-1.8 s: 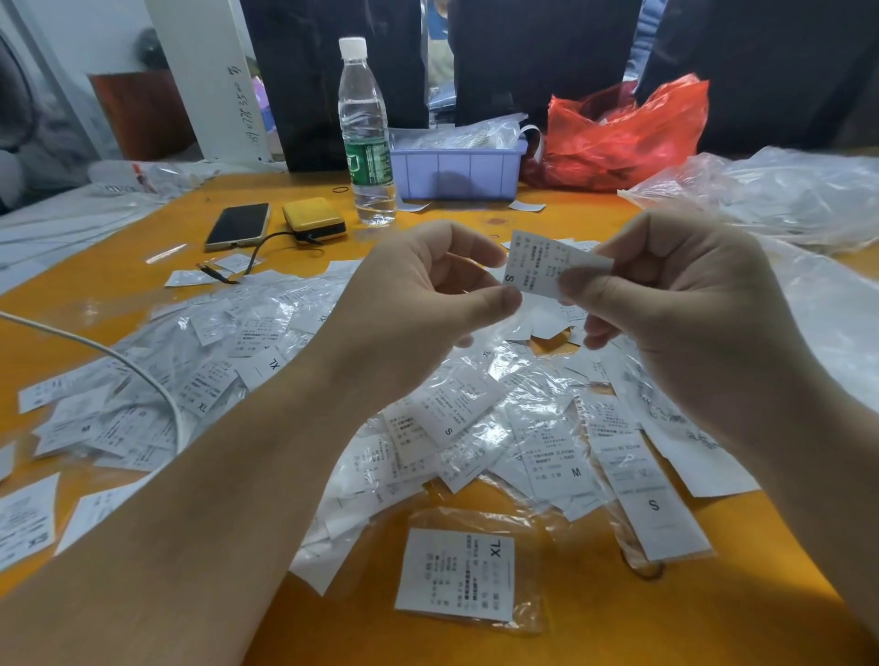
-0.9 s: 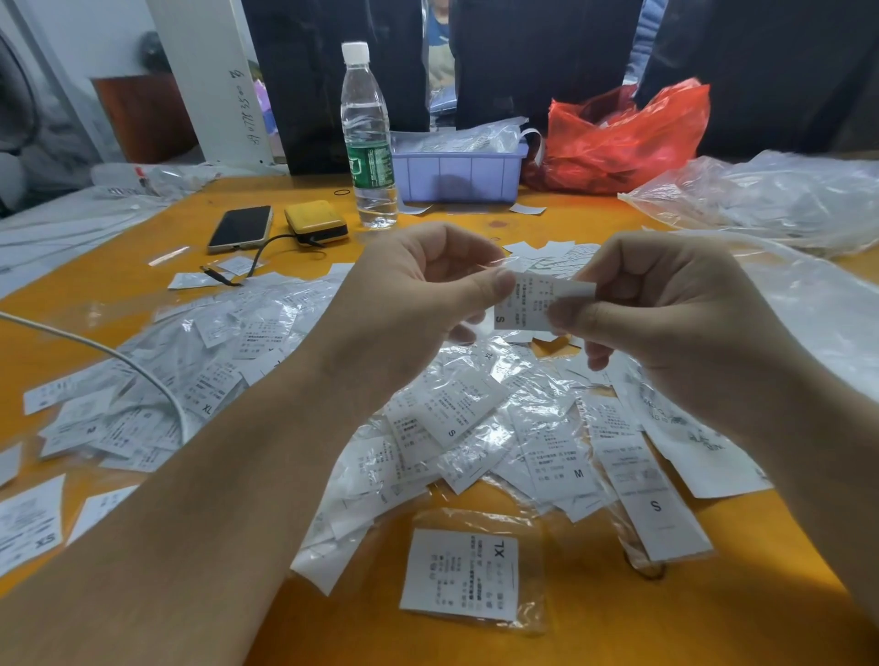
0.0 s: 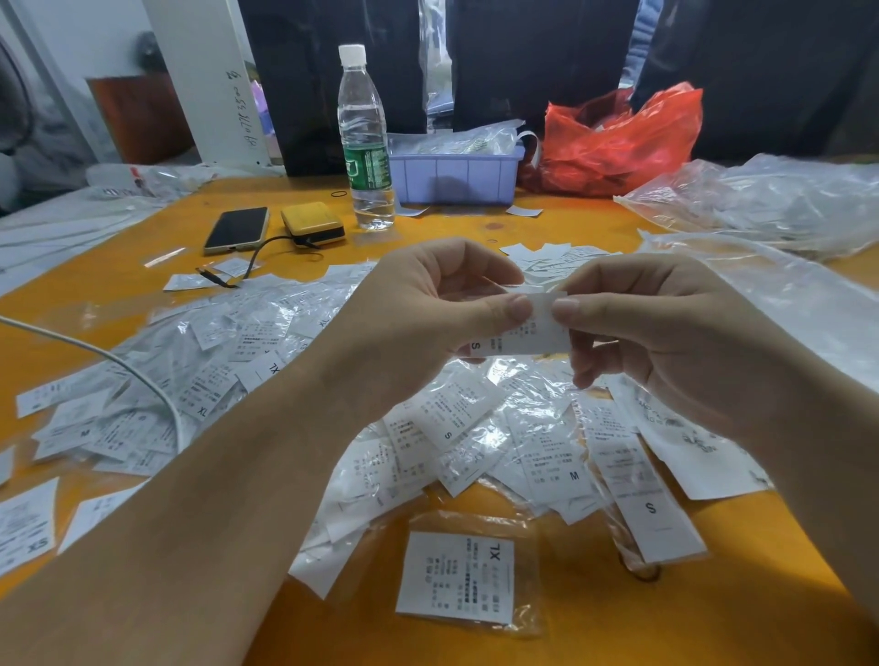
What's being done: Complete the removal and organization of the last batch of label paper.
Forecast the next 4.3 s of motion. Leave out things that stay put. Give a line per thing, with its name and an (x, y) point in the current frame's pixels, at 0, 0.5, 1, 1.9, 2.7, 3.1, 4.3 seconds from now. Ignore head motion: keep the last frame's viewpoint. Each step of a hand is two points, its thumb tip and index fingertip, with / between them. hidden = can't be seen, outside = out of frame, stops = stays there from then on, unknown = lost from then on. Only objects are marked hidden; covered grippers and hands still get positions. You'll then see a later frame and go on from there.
white size S label: (519, 324) (515, 333) (488, 339) hidden hidden hidden hidden
left hand: (537, 312)/(526, 288) (540, 316)/(534, 294) (485, 338)/(505, 320) (581, 416)/(607, 421) (607, 385)/(573, 361) (605, 365)/(583, 311) (534, 260)/(559, 320)
right hand: (558, 321)/(541, 332) (555, 342)/(517, 301) (540, 340)/(552, 337) (689, 360)/(637, 371) (665, 352)/(673, 344) (678, 332)/(653, 324) (565, 330)/(543, 278)

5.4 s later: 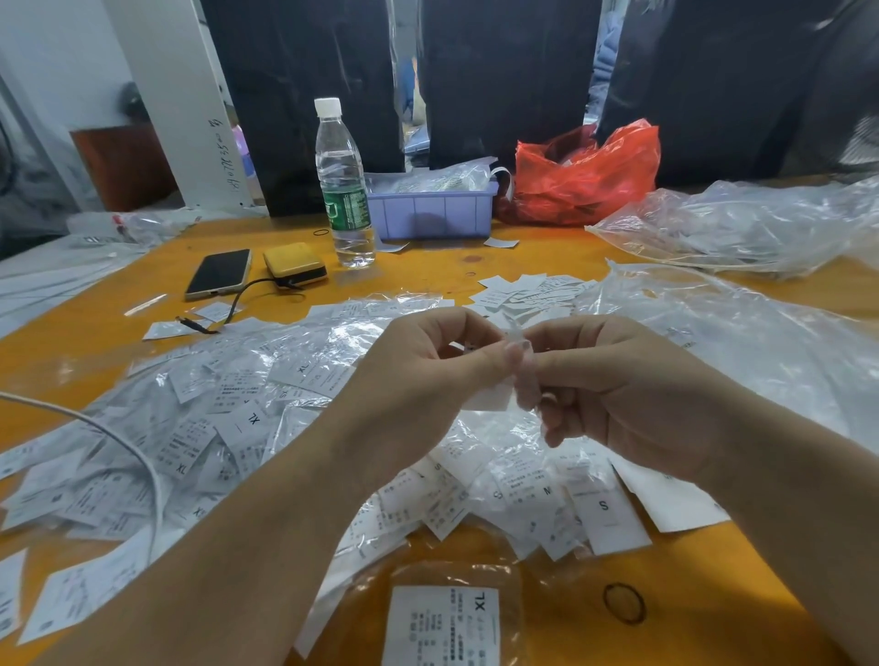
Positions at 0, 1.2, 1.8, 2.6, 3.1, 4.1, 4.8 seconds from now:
white size XL label: hidden hidden hidden (565, 317) (550, 316) (547, 347) (526, 371)
small clear plastic sleeve: (497, 368) (494, 342) (509, 348) (497, 352) (490, 353) (493, 366) (494, 370)
left hand: (536, 350)/(524, 363) (494, 325)/(467, 277) (523, 341)/(506, 314) (491, 316)/(500, 339) (489, 318)/(495, 337) (504, 333)/(510, 356) (507, 344)/(509, 353)
right hand: (509, 377)/(490, 377) (540, 351)/(513, 358) (518, 341)/(521, 363) (542, 349)/(527, 318) (538, 357)/(524, 285) (530, 358)/(524, 366) (523, 376)/(507, 344)

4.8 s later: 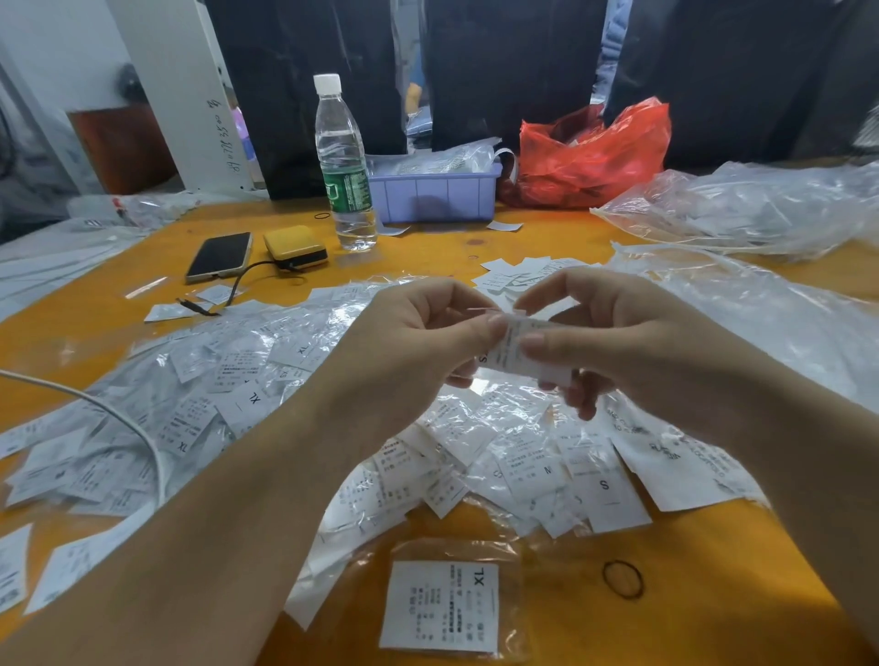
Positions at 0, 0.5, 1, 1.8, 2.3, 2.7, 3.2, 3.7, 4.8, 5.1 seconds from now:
white size XL label: (527, 350) (497, 331) (484, 353) hidden hidden hidden hidden hidden hidden hidden
white size S label: hidden hidden hidden (525, 358) (510, 364) (517, 359) (516, 378) (538, 396) hidden hidden
small clear plastic sleeve: hidden hidden hidden hidden hidden hidden hidden hidden (503, 343) (530, 341)
left hand: (509, 322)/(510, 331) (512, 331)/(503, 315) (519, 353)/(511, 318) (468, 352)/(456, 329) (486, 356)/(477, 332) (497, 331)/(498, 356) (510, 370)/(519, 382) (533, 390)/(548, 400) (495, 283)/(492, 340) (541, 317)/(533, 340)
right hand: (524, 354)/(509, 323) (539, 335)/(532, 267) (526, 328)/(527, 298) (527, 366)/(526, 366) (521, 337)/(523, 357) (527, 328)/(522, 332) (649, 353)/(610, 355) (670, 382)/(641, 368) (539, 345)/(516, 318) (539, 377)/(530, 321)

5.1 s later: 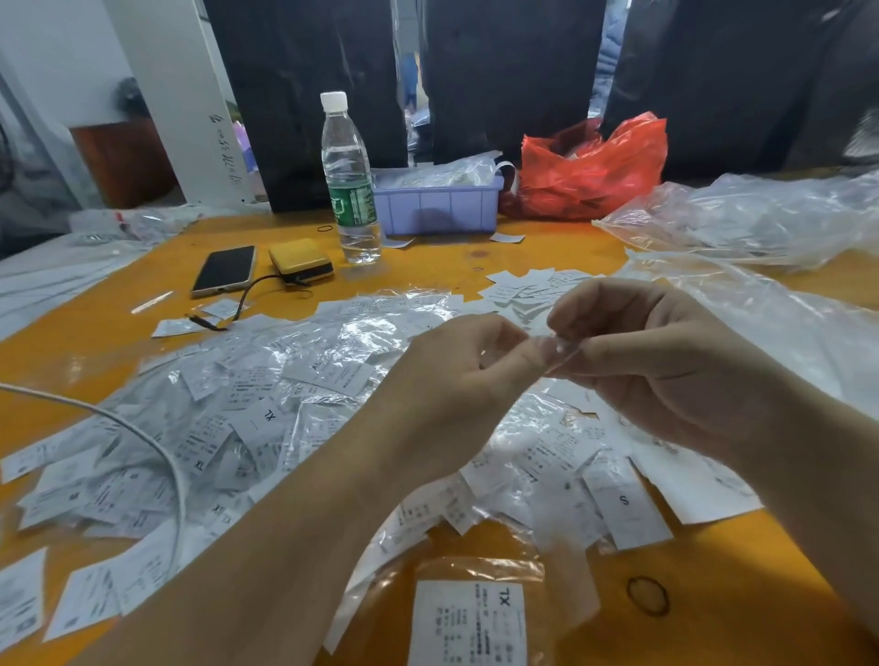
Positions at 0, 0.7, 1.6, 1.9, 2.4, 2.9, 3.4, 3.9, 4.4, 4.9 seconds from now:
white size S label: hidden hidden hidden (519, 384) (524, 368) (589, 292) (530, 356) (563, 347) (577, 343) (555, 365)
small clear plastic sleeve: (549, 357) (476, 355) (529, 355) (531, 351) (527, 352) (499, 339) (508, 326) (543, 358) (522, 311) (530, 311)
left hand: (562, 333)/(549, 355) (505, 351)/(500, 352) (533, 350)/(519, 357) (542, 343)/(546, 369) (549, 342)/(543, 364) (519, 307)/(502, 332) (511, 314)/(506, 306) (538, 394)/(557, 368) (484, 332)/(491, 329) (518, 337)/(506, 339)
right hand: (560, 393)/(550, 338) (529, 403)/(552, 407) (540, 362)/(544, 379) (532, 382)/(547, 396) (540, 371)/(532, 373) (610, 290)/(646, 295) (552, 358)/(574, 367) (562, 332)/(557, 286) (575, 329)/(586, 325) (552, 353)/(570, 343)

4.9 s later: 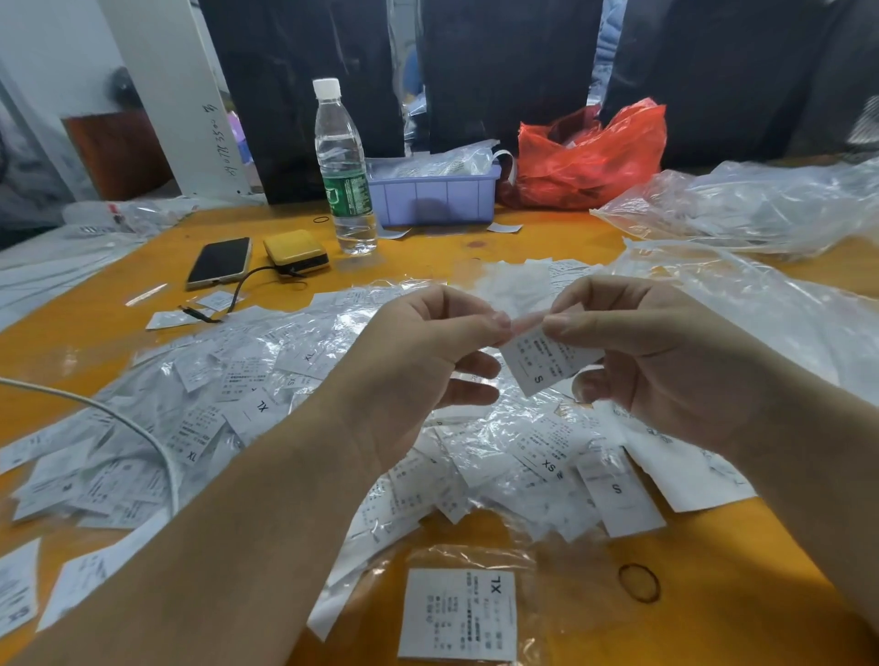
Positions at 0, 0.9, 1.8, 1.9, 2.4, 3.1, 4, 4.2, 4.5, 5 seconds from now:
white size S label: (547, 354) (587, 280) (568, 282) (569, 283) (559, 291) (548, 319) (550, 318) (553, 328) (554, 328) (545, 329)
small clear plastic sleeve: (522, 299) (489, 316) (477, 311) (484, 315) (484, 316) (490, 328) (489, 326) (490, 328) (503, 335) (505, 345)
left hand: (511, 326)/(498, 328) (504, 302)/(501, 328) (499, 300)/(495, 317) (509, 306)/(506, 322) (501, 306)/(500, 315) (496, 300)/(497, 310) (491, 290)/(492, 324) (493, 291)/(491, 327) (509, 303)/(510, 337) (521, 324)/(524, 342)
right hand: (543, 341)/(562, 332) (579, 283)/(594, 257) (569, 305)/(558, 262) (569, 303)/(563, 263) (563, 314)/(546, 284) (541, 352)/(538, 316) (544, 343)/(546, 316) (561, 353)/(547, 331) (560, 350)/(546, 333) (544, 359)/(535, 334)

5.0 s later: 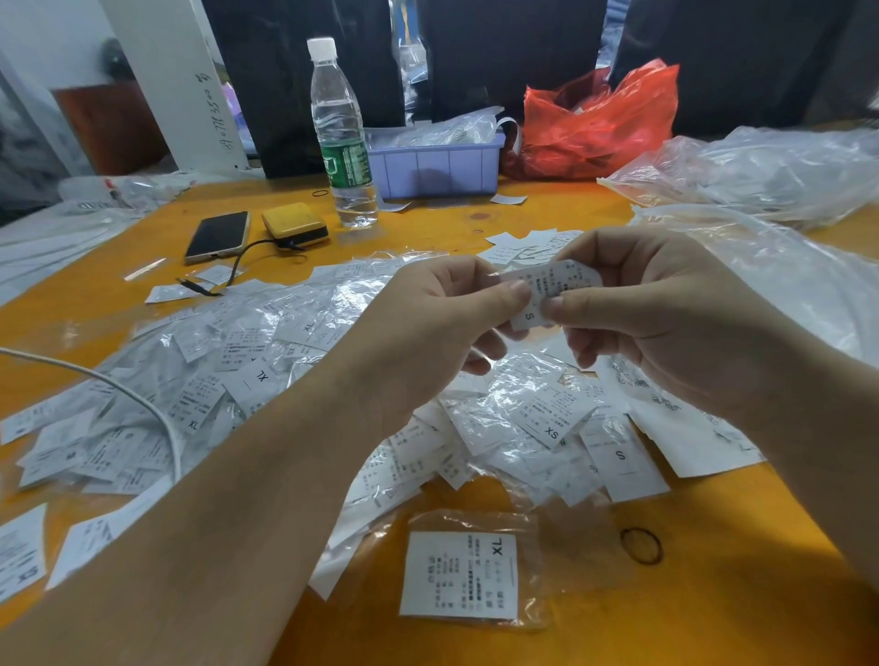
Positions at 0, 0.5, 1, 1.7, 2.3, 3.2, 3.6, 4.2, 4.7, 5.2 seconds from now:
white size S label: (549, 293) (526, 311) (509, 327) hidden hidden hidden hidden hidden hidden hidden
small clear plastic sleeve: (575, 544) (575, 544) (575, 544) (575, 544) (535, 482) (523, 309) (480, 306) (480, 298) (483, 301) (505, 317)
white size XL label: hidden hidden hidden hidden hidden hidden (547, 324) (553, 339) (557, 274) (561, 272)
left hand: (525, 289)/(528, 307) (532, 283)/(528, 306) (536, 294)/(532, 312) (450, 307)/(430, 272) (511, 375)/(508, 353) (513, 328)/(491, 341) (463, 315)/(448, 322) (472, 303)/(471, 305) (485, 290)/(479, 301) (520, 296)/(517, 314)
right hand: (549, 322)/(539, 299) (551, 302)/(532, 308) (541, 315)/(542, 321) (476, 437)/(466, 423) (519, 495)/(495, 429) (570, 306)/(549, 269) (567, 324)/(546, 291) (563, 330)/(556, 327) (539, 290)/(543, 284) (543, 302)/(524, 286)

